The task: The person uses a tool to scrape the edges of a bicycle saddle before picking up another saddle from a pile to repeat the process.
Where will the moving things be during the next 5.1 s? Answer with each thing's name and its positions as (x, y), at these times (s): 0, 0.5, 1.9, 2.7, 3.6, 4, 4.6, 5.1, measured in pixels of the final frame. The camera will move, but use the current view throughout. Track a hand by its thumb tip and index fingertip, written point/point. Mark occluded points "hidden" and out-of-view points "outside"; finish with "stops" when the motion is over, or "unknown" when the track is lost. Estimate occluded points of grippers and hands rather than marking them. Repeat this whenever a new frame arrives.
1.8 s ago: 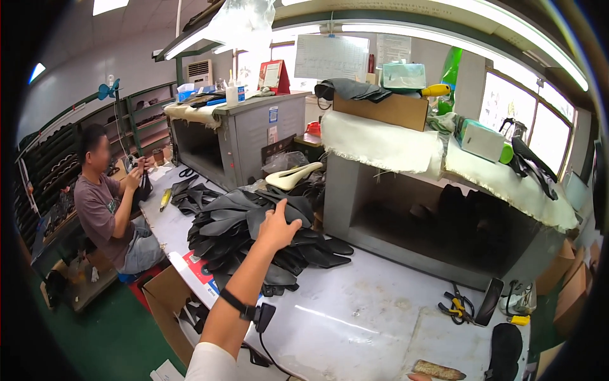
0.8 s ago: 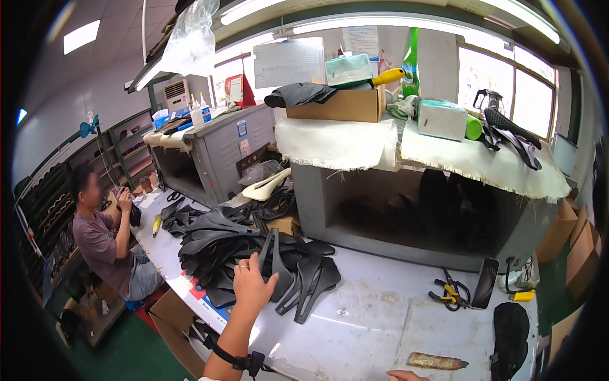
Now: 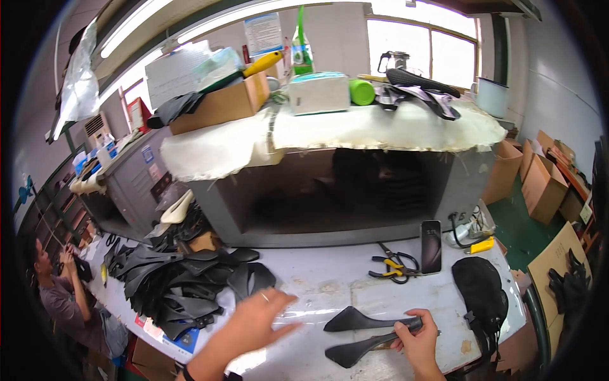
black bicycle saddle base: (366, 336) (369, 337) (302, 331) (289, 345) (339, 369) (344, 373) (343, 369) (341, 367)
black saddle cover: hidden hidden hidden (354, 274) (325, 371) (343, 373) (343, 375) outside
left hand: (301, 323)/(296, 301) (336, 221)/(325, 200) (315, 363)/(311, 344) (273, 358)/(275, 344) (316, 369)/(315, 344) (337, 366)/(334, 336) outside/(334, 362) outside/(327, 365)
right hand: (398, 325)/(403, 320) (409, 332)/(408, 331) (395, 177)/(396, 170) (365, 307)/(371, 295) outside/(347, 362) (355, 375)/(356, 345) (345, 379)/(344, 355) outside/(338, 363)

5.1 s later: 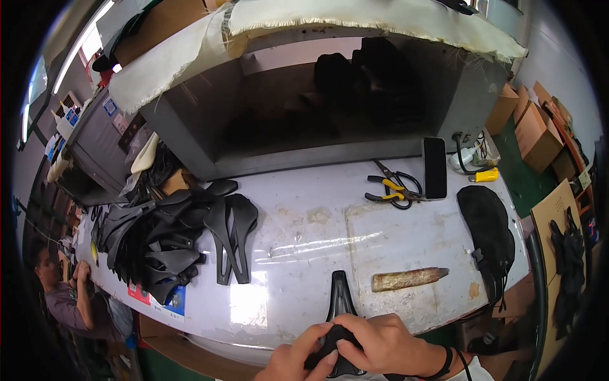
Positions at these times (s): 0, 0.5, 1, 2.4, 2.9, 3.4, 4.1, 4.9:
black bicycle saddle base: (342, 322) (344, 322) (342, 318) (345, 334) (348, 335) (349, 336) (346, 336) (343, 330)
black saddle cover: (335, 343) (345, 323) (342, 314) (351, 330) (352, 331) (352, 332) (348, 333) (343, 329)
left hand: (333, 352)/(325, 320) (334, 341)/(330, 313) (330, 304)/(331, 285) (341, 311)/(335, 276) (340, 305)/(337, 276) (341, 305)/(337, 275) (339, 326)/(339, 287) outside/(352, 363)
right hand: (339, 341)/(338, 317) (351, 329)/(352, 307) (356, 308)/(350, 281) (369, 371)/(358, 337) outside/(375, 380) (372, 377)/(366, 338) (368, 375)/(369, 339) (365, 372)/(364, 336)

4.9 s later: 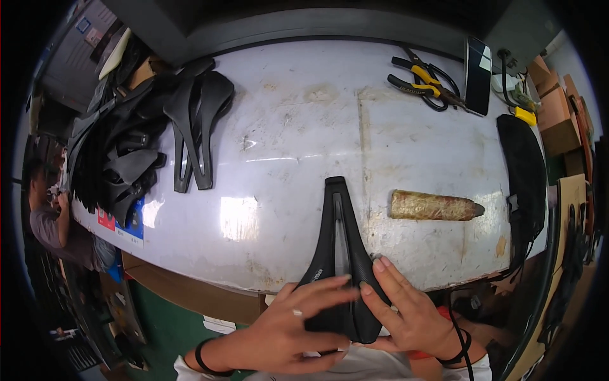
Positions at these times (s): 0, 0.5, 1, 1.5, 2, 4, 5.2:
black bicycle saddle base: (339, 274) (338, 271) (336, 274) (316, 333) (348, 346) (349, 336) (338, 330)
black saddle cover: (339, 272) (338, 269) (336, 272) (316, 331) (349, 344) (349, 334) (338, 330)
tape-wrapped scraper tool: (435, 206) (435, 206) (435, 206) (435, 206) (435, 206) (435, 206) (415, 235)
left hand: (336, 358)/(346, 331) (332, 343)/(321, 285) (318, 324)/(308, 278) (295, 311)/(309, 306) (339, 351)/(346, 346) (345, 332)/(350, 290) (358, 310)/(377, 279)
right hand: (360, 338)/(367, 286) (359, 338)/(363, 288) (355, 340)/(365, 289) outside/(356, 353) (368, 326)/(354, 310) (364, 314)/(365, 300) (420, 252)/(429, 222)

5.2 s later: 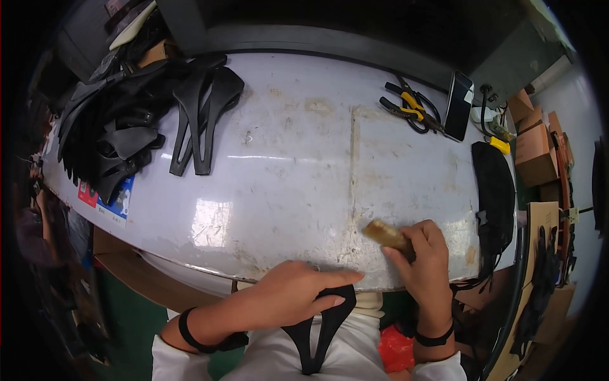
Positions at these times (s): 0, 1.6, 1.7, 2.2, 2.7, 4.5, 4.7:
black bicycle saddle base: (320, 322) (336, 311) (329, 310) (337, 307) (338, 304) (361, 291) (358, 288)
black saddle cover: (320, 322) (336, 311) (329, 310) (337, 307) (338, 304) (361, 291) (358, 288)
tape-wrapped scraper tool: (392, 238) (426, 296) (394, 300) (427, 295) (426, 307) (388, 339) (391, 323)
left hand: (340, 302)/(357, 274) (341, 299)/(352, 284) (341, 298)/(350, 285) (340, 297)/(348, 284) (336, 297)/(344, 280) (352, 318)/(359, 293) (351, 315)/(355, 294)
right hand: (395, 255)/(405, 227) (409, 291)/(405, 291) (404, 340)/(401, 329) (430, 309)/(406, 319) (413, 347)/(403, 337) outside outside

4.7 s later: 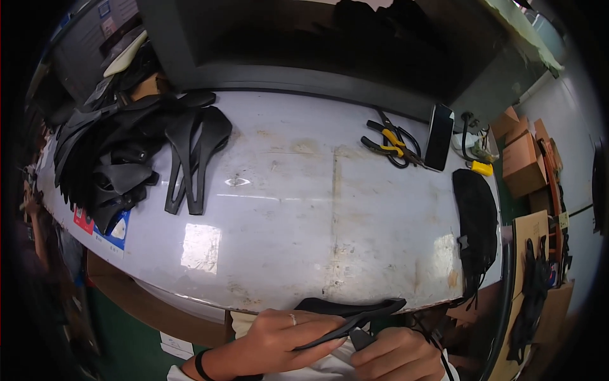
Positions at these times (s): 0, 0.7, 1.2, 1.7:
black bicycle saddle base: (343, 316) (350, 316) (322, 310) (316, 311)
black saddle cover: (343, 316) (350, 316) (322, 310) (316, 311)
tape-wrapped scraper tool: (371, 348) (364, 355) (351, 350) (318, 360)
left hand: (337, 340)/(340, 322) (336, 350)/(352, 324) (315, 335)/(302, 321) (306, 348)/(318, 317)

